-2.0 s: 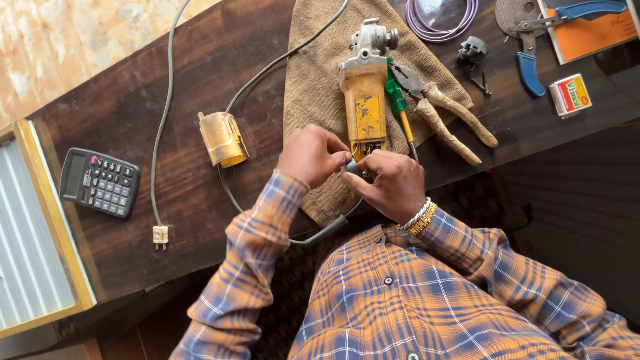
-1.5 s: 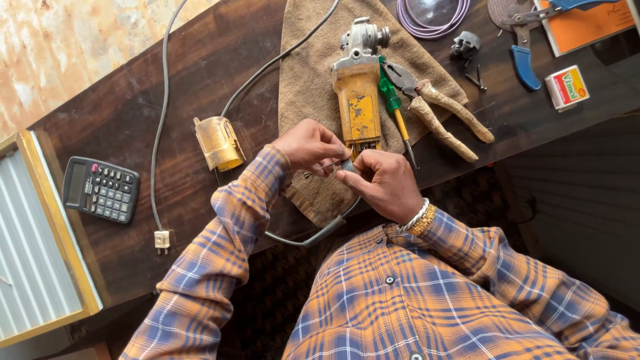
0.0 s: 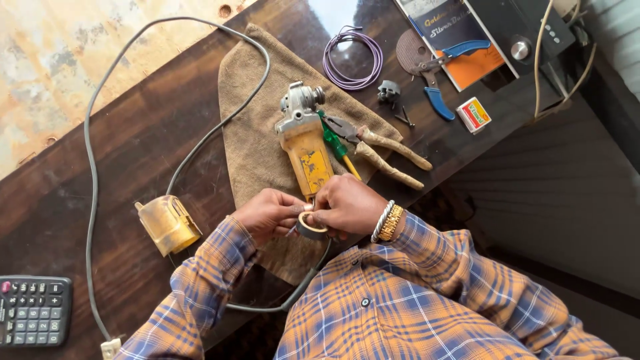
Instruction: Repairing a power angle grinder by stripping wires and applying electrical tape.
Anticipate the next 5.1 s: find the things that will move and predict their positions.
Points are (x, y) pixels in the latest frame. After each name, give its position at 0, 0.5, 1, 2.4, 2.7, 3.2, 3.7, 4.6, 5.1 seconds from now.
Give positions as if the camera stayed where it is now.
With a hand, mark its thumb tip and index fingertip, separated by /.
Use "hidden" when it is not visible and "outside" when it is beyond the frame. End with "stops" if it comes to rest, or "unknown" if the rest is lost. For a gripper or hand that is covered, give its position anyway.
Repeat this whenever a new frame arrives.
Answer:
roll of black electrical tape: (312, 226) (309, 223) (310, 230) (363, 209) (381, 178) (386, 90) (380, 64) stops
left hand: (307, 206)/(309, 212) (310, 208)/(310, 219) (313, 211)/(310, 212) (300, 211)/(294, 204) (300, 210)/(297, 204) (298, 230)/(289, 220) (268, 245)/(265, 238) (236, 254)/(239, 244) (271, 255)/(276, 242)
right hand: (308, 215)/(321, 222) (310, 219)/(318, 223) (318, 224)/(328, 229) (366, 196)/(357, 194) (387, 168)/(374, 156) (413, 74)/(406, 77) (436, 47)/(428, 39) (437, 137)/(447, 125) (440, 134)/(444, 66)

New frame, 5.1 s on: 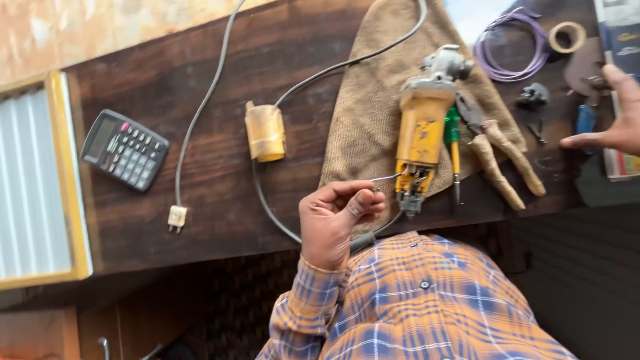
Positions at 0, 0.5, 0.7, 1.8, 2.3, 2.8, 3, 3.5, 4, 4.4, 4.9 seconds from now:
blue-handled wire stripper: (592, 100) (488, 164) (422, 204) (390, 207) (576, 102) (510, 137) stops
pliers with beige wrapped handles: (486, 137) (486, 137) (486, 137) (486, 137) (486, 137) (486, 137) (486, 137) (524, 138) (434, 231) (415, 233) (414, 237)
small metal wire terminal: (376, 190) (354, 189) (359, 202) (353, 223) (354, 221) (371, 221) (364, 217) (365, 211) (348, 200) (346, 199) (352, 204)
left hand: (366, 193)/(370, 185) (348, 194)/(349, 182) (349, 206)/(352, 198) (341, 222)/(351, 217) (337, 214)/(345, 210) (359, 218)/(367, 214) (353, 215)/(358, 213) (356, 216)/(360, 207) (340, 202)/(342, 187) (337, 198)/(338, 187) (343, 202)/(346, 190)
right hand: (563, 145)/(610, 69) (540, 201)/(538, 127) (439, 251)/(416, 176) (415, 262)/(391, 201) (564, 147)/(609, 125) unknown

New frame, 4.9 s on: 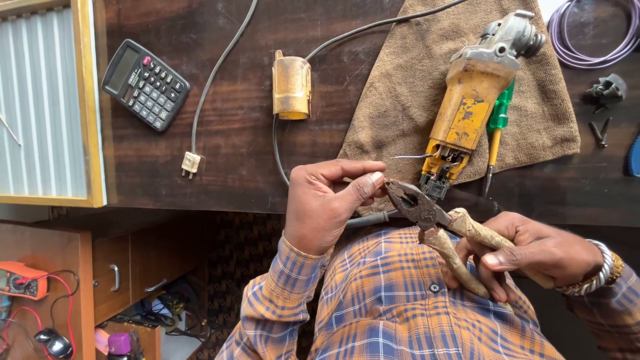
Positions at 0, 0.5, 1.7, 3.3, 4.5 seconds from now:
pliers with beige wrapped handles: (447, 226) (449, 225) (440, 233) (471, 144) (567, 131)
small metal wire terminal: (386, 180) (389, 180) (371, 175) hidden hidden
left hand: (377, 177)/(382, 164) (382, 177)/(387, 162) (361, 176)/(370, 169) (381, 172)/(383, 170) (406, 186)/(408, 179)
right hand: (489, 258)/(457, 267) (490, 264)/(448, 261) (487, 284)/(464, 297) (413, 185)/(416, 174) (561, 160)/(591, 158)

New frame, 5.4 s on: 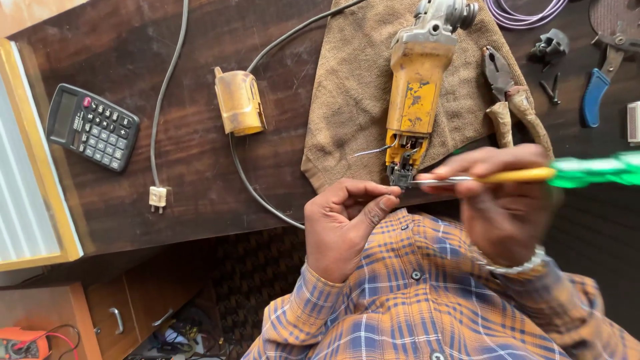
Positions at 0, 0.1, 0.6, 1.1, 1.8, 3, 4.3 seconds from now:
green and yellow screwdriver: (553, 174) (518, 172) (541, 155) (513, 168) (366, 204) (411, 142) (392, 180)
small metal wire terminal: (400, 195) (391, 191) (407, 183) (372, 196) (254, 206) (298, 150) (297, 174)
left hand: (389, 201)/(386, 191) (387, 197)/(382, 188) (405, 190)/(397, 179) (372, 204)/(362, 195) (253, 214)/(247, 203) (294, 152)/(287, 148) (292, 174)/(294, 170)
right hand: (466, 182)/(482, 170) (442, 183)/(455, 171) (459, 173)/(473, 152) (428, 196)/(439, 168) (286, 205)/(309, 193) (325, 145)/(352, 129) (340, 170)/(348, 160)

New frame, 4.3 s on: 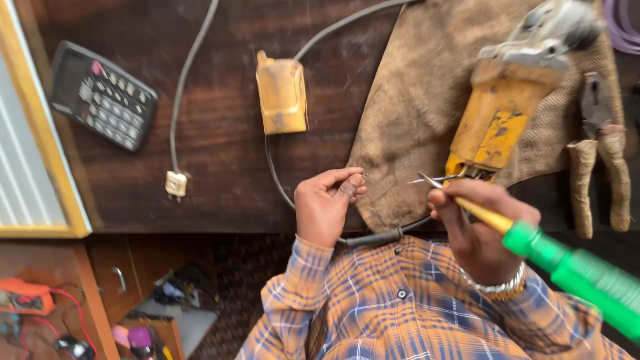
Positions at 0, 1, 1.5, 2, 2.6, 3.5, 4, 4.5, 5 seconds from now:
green and yellow screwdriver: (513, 232) (395, 201) (434, 222) (436, 220) (434, 217) (444, 218) (417, 223) (422, 219) (423, 216)
right hand: (436, 196)/(453, 189) (396, 210)/(377, 173) (397, 203)/(376, 179) (399, 203)/(381, 178) (397, 202)/(377, 180) (399, 197)/(378, 182) (394, 202)/(377, 177) (391, 196)/(376, 176) (388, 195)/(379, 178)

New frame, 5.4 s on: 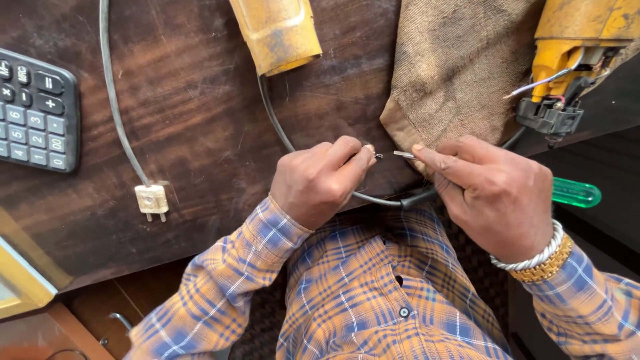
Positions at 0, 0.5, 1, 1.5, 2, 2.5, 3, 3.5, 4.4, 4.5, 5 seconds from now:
green and yellow screwdriver: (505, 178) (503, 174) (521, 182) (519, 172) (522, 164) (532, 152) (527, 163) (523, 163) (528, 162) (526, 164) (539, 147)
small metal wire terminal: (378, 156) (389, 150) (400, 143) (400, 143) (399, 145) (399, 149) (399, 144) (399, 145) (392, 151) stops
left hand: (366, 162)/(369, 150) (392, 145)/(384, 145) (395, 143)/(391, 137) (390, 154)/(394, 136) (385, 152)/(393, 136) (379, 146)/(393, 141) (382, 148)/(394, 139) (382, 157)/(392, 141) (385, 154)/(386, 152) (387, 153)/(383, 155) (379, 159)/(383, 153)
right hand: (428, 166)/(415, 148) (437, 154)/(426, 132) (441, 156)/(427, 139) (439, 157)/(426, 141) (446, 160)/(423, 142) (462, 154)/(420, 140) (461, 159)/(422, 143) (452, 153)/(425, 141) (448, 159)/(429, 148) (449, 160)/(430, 150) (461, 153)/(430, 145)

